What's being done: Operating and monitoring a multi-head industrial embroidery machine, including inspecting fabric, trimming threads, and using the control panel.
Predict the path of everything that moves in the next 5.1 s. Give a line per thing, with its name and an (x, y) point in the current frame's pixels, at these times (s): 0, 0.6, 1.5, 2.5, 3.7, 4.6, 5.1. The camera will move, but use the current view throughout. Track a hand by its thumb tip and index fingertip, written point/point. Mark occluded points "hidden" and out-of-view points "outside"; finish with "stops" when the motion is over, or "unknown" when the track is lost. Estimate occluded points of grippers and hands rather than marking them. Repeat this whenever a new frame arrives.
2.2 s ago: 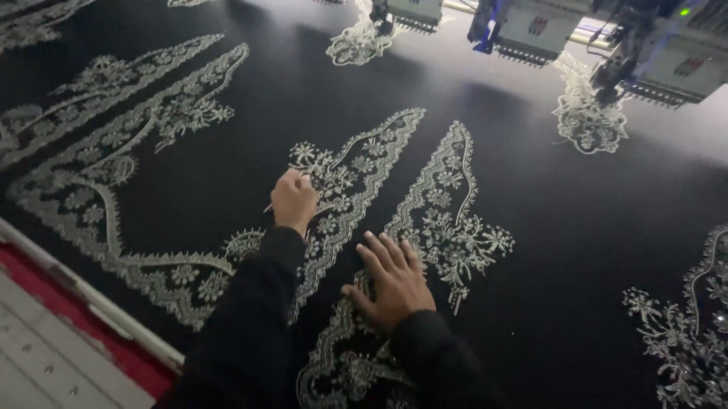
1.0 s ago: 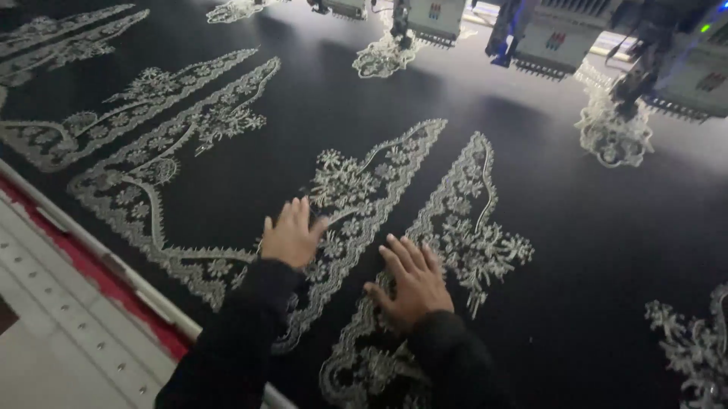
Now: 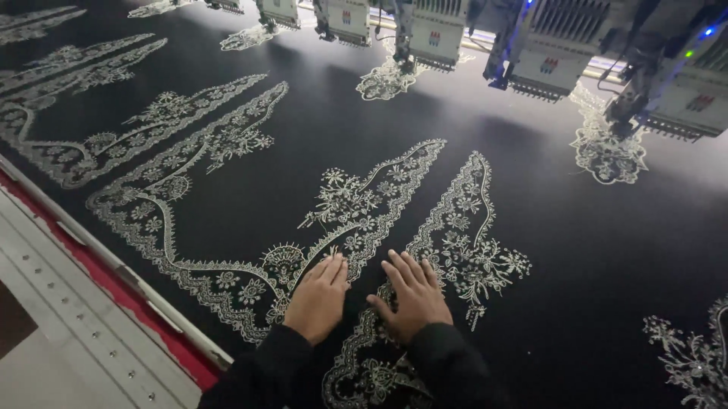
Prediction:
left hand: (346, 286)/(347, 261) (342, 248)/(334, 253) (332, 244)/(333, 249) (340, 264)/(338, 262) unknown

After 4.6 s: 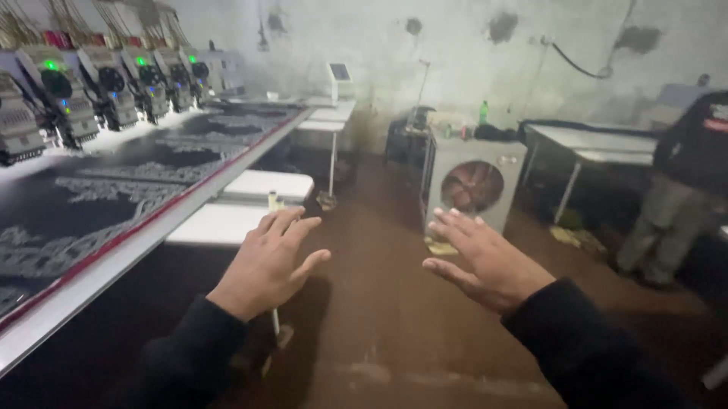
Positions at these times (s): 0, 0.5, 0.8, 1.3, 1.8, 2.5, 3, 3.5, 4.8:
left hand: (325, 253)/(317, 221) (336, 157)/(338, 155) (359, 129)/(360, 128) (366, 114)/(363, 118) (361, 105)/(358, 106) (358, 89)/(356, 90) (352, 78)/(350, 78) (340, 72)/(338, 74) (334, 93)/(332, 93)
right hand: (425, 261)/(428, 228) (410, 161)/(399, 149) (409, 137)/(404, 129) (397, 118)/(396, 110) (383, 108)/(381, 102) (375, 95)/(373, 89) (365, 85)/(362, 79) (350, 79)/(347, 76) (336, 93)/(333, 92)

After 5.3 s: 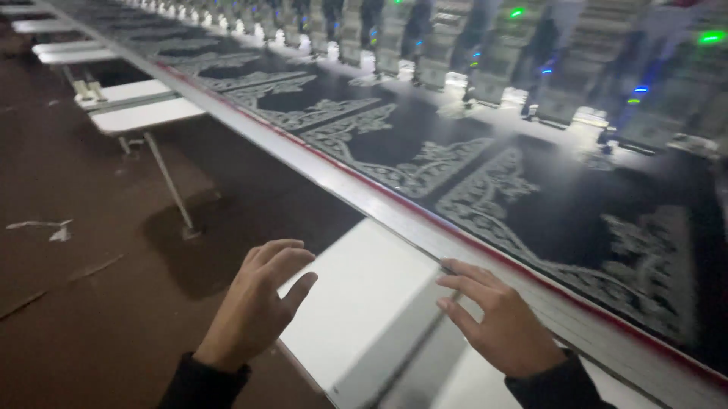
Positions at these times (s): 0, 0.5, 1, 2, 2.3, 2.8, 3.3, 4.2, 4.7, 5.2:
left hand: (312, 279)/(314, 263) (124, 243)/(126, 233) (66, 256)/(68, 241) outside outside outside outside outside (45, 9)/(52, 3) (86, 11)/(93, 8)
right hand: (441, 305)/(436, 284) (246, 226)/(239, 209) (206, 234)/(197, 214) (25, 86)/(19, 69) (8, 61)/(5, 44) outside outside (12, 6)/outside (62, 20)/(68, 15) (102, 25)/(108, 24)

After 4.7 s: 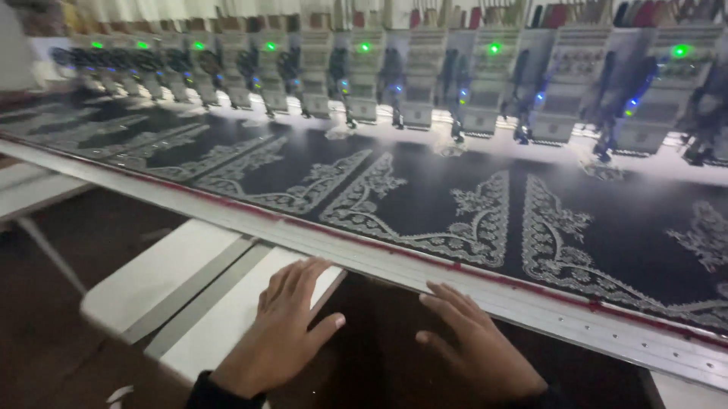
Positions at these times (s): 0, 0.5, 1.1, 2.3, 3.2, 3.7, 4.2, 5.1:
left hand: (341, 317)/(331, 266) (353, 225)/(341, 201) (346, 209)/(347, 213) (348, 218)/(345, 219) (352, 217)/(351, 219) stops
right hand: (421, 341)/(420, 299) (397, 251)/(395, 235) (388, 230)/(385, 219) (372, 222)/(376, 210) stops

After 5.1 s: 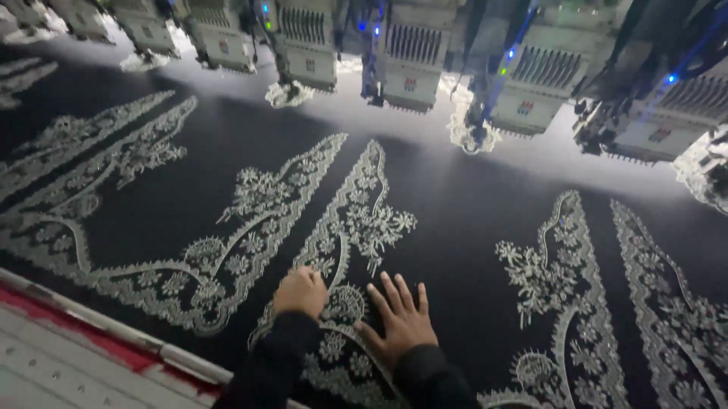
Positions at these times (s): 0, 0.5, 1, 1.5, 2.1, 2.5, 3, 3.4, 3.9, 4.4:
left hand: (314, 274)/(314, 277) (317, 280)/(318, 290) (295, 284)/(291, 305) stops
right hand: (358, 326)/(370, 286) (357, 285)/(358, 277) (346, 238)/(341, 244) (341, 239)/(340, 242) (341, 244)/(339, 243) (347, 243)/(349, 246) (346, 239)/(348, 248) (339, 244)/(336, 244) (344, 240)/(344, 245) (338, 245)/(335, 243)

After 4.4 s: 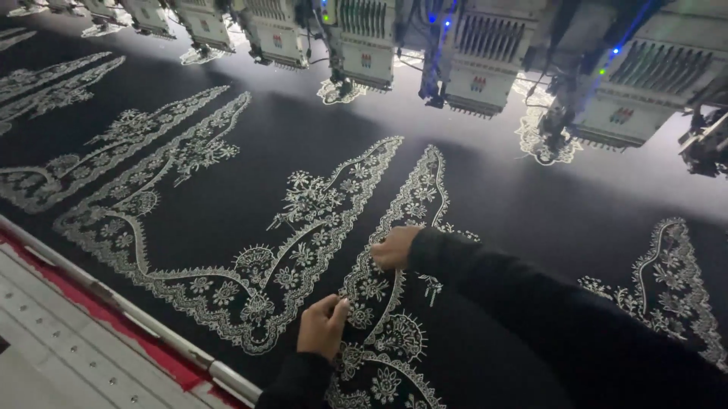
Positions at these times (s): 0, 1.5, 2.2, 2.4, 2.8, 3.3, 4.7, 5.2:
left hand: (345, 301)/(334, 321) (345, 299)/(336, 321) (344, 299)/(334, 321) (344, 298)/(335, 321) (344, 297)/(333, 318) (344, 297)/(340, 301) (343, 355)/(363, 326) (330, 310)/(327, 317)
right hand: (385, 256)/(382, 253) (388, 261)/(384, 261) (394, 252)/(390, 264) (395, 258)/(389, 266) (391, 255)/(383, 255) (355, 296)/(350, 295) (370, 313)/(367, 291) (365, 307)/(371, 302)

